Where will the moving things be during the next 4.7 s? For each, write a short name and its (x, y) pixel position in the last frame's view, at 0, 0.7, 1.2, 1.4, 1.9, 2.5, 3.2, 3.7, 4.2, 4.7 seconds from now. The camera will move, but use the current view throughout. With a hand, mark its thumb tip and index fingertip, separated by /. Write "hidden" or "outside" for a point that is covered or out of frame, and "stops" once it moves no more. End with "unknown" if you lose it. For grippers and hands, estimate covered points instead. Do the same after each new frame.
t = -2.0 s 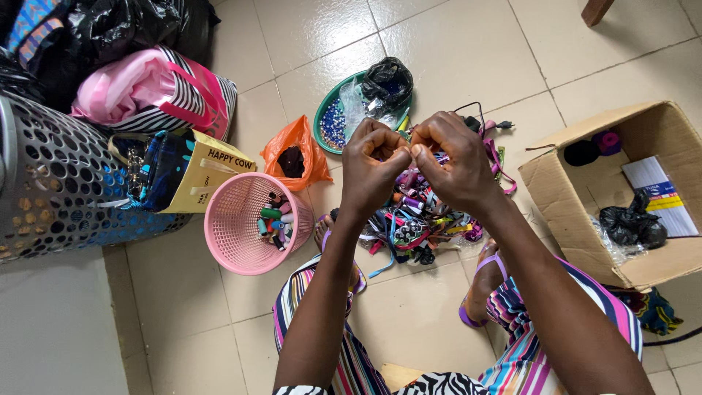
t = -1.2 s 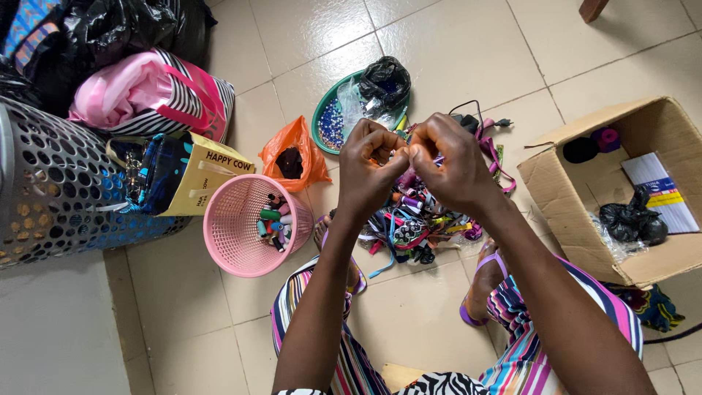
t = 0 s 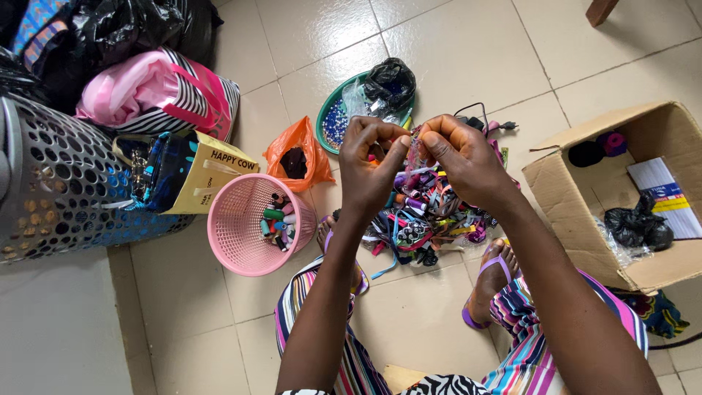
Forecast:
left hand: (405, 141)/(401, 137) (410, 152)/(404, 148) (404, 154)/(402, 155) (401, 150)/(401, 150) (408, 157)/(403, 155) (393, 132)/(394, 138) (404, 147)/(401, 154) (407, 145)/(414, 153) (374, 125)/(386, 130) (395, 134)/(402, 143)
right hand: (426, 136)/(418, 142) (417, 145)/(422, 143) (421, 144)/(425, 149) (418, 159)/(423, 157) (416, 148)/(421, 150) (422, 138)/(418, 137) (418, 139)/(422, 138) (420, 145)/(428, 144) (445, 128)/(441, 117) (456, 124)/(448, 113)

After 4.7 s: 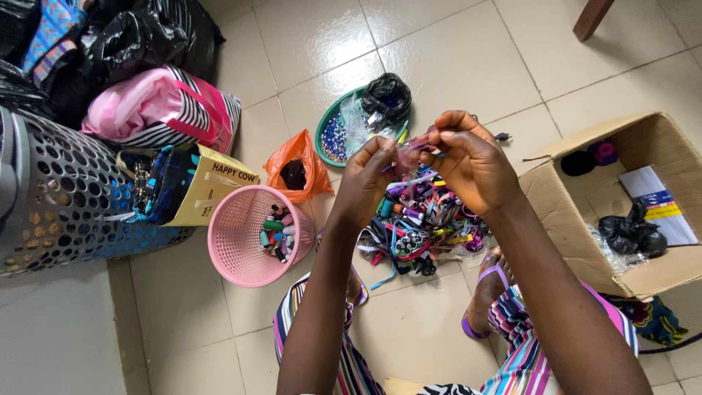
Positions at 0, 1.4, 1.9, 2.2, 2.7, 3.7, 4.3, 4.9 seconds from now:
tangle of thin pink thread: (407, 156) (337, 149) (345, 152) (347, 170) (495, 152) (287, 121) (284, 128) (277, 136)
left hand: (390, 144)/(396, 153) (321, 133)/(323, 146) (343, 155)/(344, 151) (344, 164)/(332, 165) (364, 148)/(364, 128) (284, 130)/(278, 113) (279, 130)/(277, 124) (264, 138)/(265, 140)
right hand: (447, 134)/(440, 123) (700, 58)/(655, 33) outside/(679, 38) (597, 76)/(595, 68) (513, 137)/(527, 129) (406, 164)/(402, 162) (427, 143)/(421, 135) (442, 131)/(432, 133)

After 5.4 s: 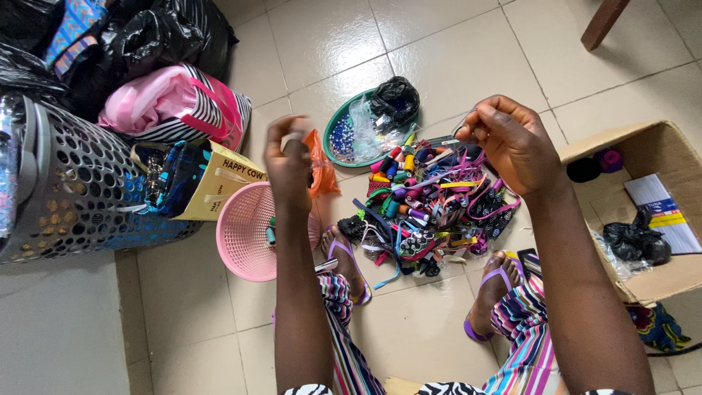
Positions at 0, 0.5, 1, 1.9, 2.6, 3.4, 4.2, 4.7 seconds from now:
tangle of thin pink thread: (298, 132) (354, 145) (366, 137) (399, 145) (382, 156) (301, 129) (292, 125) (346, 125)
left hand: (301, 132)/(301, 121) (352, 145)/(354, 146) (359, 133)/(364, 140) (362, 131)/(366, 142) (377, 160)/(359, 170) (287, 133)/(308, 143) (277, 126)/(297, 126) (342, 124)/(354, 130)
right hand: (488, 109)/(478, 117) (465, 118)/(456, 119) (423, 143)/(417, 136) (415, 143)/(420, 139) (500, 99)/(497, 107) (470, 154)/(464, 152) (440, 148)/(441, 154) (450, 211)/(466, 196)

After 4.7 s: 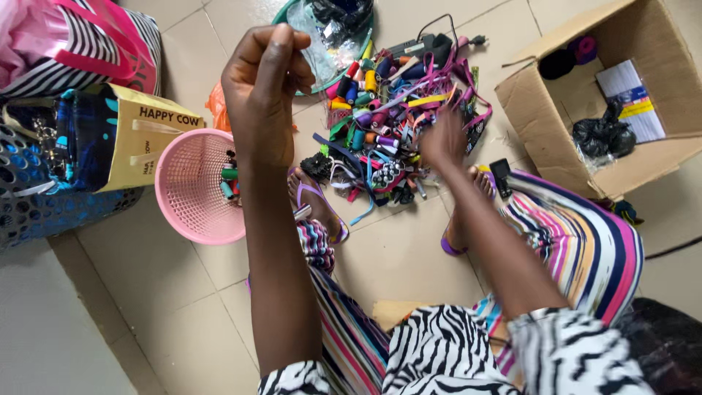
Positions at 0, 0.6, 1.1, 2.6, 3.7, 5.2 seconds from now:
tangle of thin pink thread: (287, 35) (209, 70) (181, 118) (406, 68) (363, 55) (390, 56)
pale grey thread spool: (430, 183) (421, 194) outside hidden hidden (413, 161)
left hand: (281, 33)/(302, 42) (203, 69)/(222, 85) (158, 111)/(184, 118) (401, 66)/(417, 68) (359, 60)/(372, 39) (391, 54)/(395, 39)
right hand: (429, 134)/(445, 114) (423, 154)/(434, 162) outside outside outside/(585, 30) (438, 55)/(425, 85)

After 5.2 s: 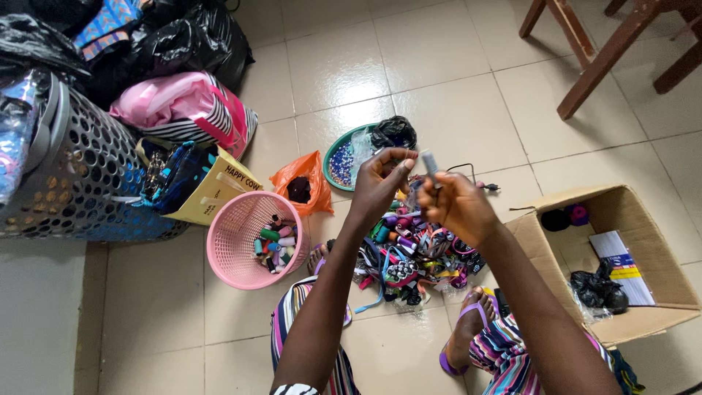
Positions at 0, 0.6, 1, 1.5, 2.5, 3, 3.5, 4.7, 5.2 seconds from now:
tangle of thin pink thread: (412, 165) (415, 168) (416, 165) (408, 165) (337, 146) (296, 130) (315, 137) (360, 143) (322, 138)
pale grey thread spool: (430, 168) (432, 166) (433, 150) (667, 116) (668, 124) hidden hidden (444, 185) (428, 199)
left hand: (413, 162)/(417, 156) (416, 165)/(421, 162) (410, 164)/(414, 161) (401, 164)/(407, 165) (328, 134)/(334, 136) (280, 124)/(289, 121) (311, 136)/(307, 121) (347, 127)/(370, 131) (294, 119)/(320, 118)
right hand: (442, 171)/(432, 186) (443, 172)/(428, 183) (447, 159)/(441, 173) (661, 132)/(647, 150) (678, 144)/(650, 164) (655, 155)/(643, 173) unknown

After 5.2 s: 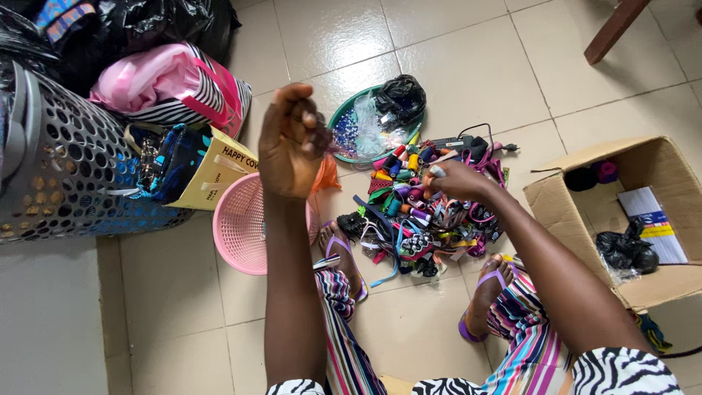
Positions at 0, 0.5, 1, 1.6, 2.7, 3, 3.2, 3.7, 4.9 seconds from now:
tangle of thin pink thread: (309, 118) (299, 118) (320, 113) (347, 134) (388, 143) (386, 143) (383, 145) (398, 140) (432, 166)
pale grey thread spool: (437, 172) (484, 135) (540, 133) (598, 132) (612, 117) (609, 118) (619, 117) (559, 144) (479, 158)
left hand: (276, 100)/(305, 95) (265, 99)/(293, 96) (316, 102)/(327, 113) (303, 98)/(325, 102) (332, 107)/(330, 99) (328, 107)/(326, 96) (357, 143)/(351, 118) (391, 135)/(391, 137) (409, 134)/(404, 139)
right hand: (426, 184)/(427, 187) (469, 139)/(467, 142) (515, 134)/(510, 136) (614, 103)/(603, 111) (616, 95)/(611, 106) (613, 98)/(609, 107) (623, 96)/(617, 108) (522, 137)/(512, 135) (444, 154)/(440, 155)

